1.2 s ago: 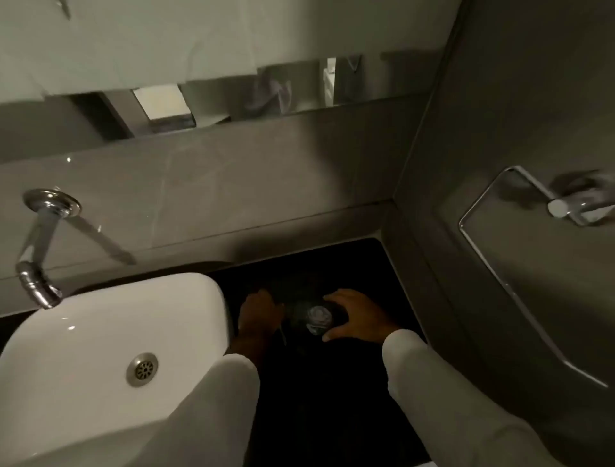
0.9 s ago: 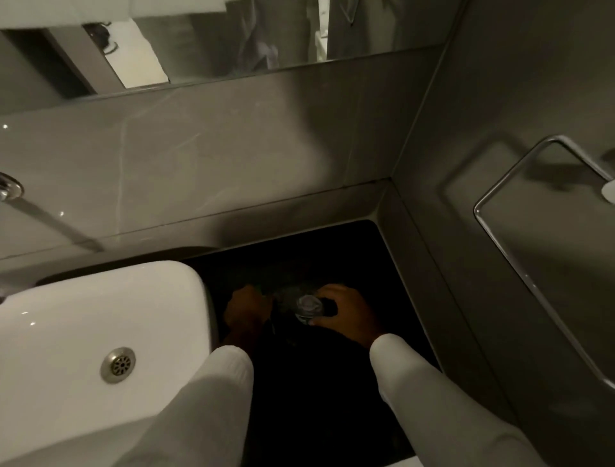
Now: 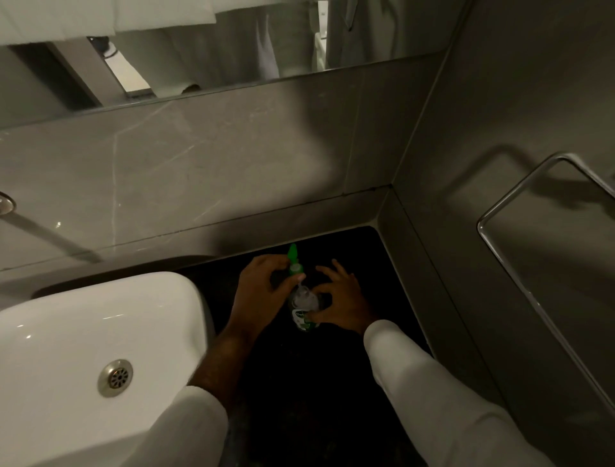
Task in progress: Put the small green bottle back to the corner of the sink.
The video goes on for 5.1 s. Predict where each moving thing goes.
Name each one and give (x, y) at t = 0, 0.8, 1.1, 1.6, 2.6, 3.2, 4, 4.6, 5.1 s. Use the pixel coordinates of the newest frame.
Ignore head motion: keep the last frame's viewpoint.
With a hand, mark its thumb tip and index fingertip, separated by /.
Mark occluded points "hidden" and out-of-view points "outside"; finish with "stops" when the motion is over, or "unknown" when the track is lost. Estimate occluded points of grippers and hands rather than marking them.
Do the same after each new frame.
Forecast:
small clear soap bottle with green label: (305, 307) (306, 310) (308, 311) (308, 309) (309, 310) (306, 309) (298, 312) stops
green pump cap: (295, 262) (302, 285) (305, 285) (310, 287) (311, 288) (310, 288) (296, 295) (297, 299) hidden
left hand: (300, 276)/(290, 263) (306, 299)/(307, 275) (305, 300)/(304, 278) (313, 301)/(306, 282) (310, 304)/(308, 285) (317, 304)/(309, 295) (292, 307)/(286, 280) (299, 288)/(292, 286) (307, 295)/(290, 299)
right hand: (307, 317)/(309, 299) (309, 316)/(310, 297) (310, 316)/(311, 297) (309, 317)/(309, 298) (309, 316)/(313, 294) (307, 312)/(312, 291) (299, 319)/(300, 301) stops

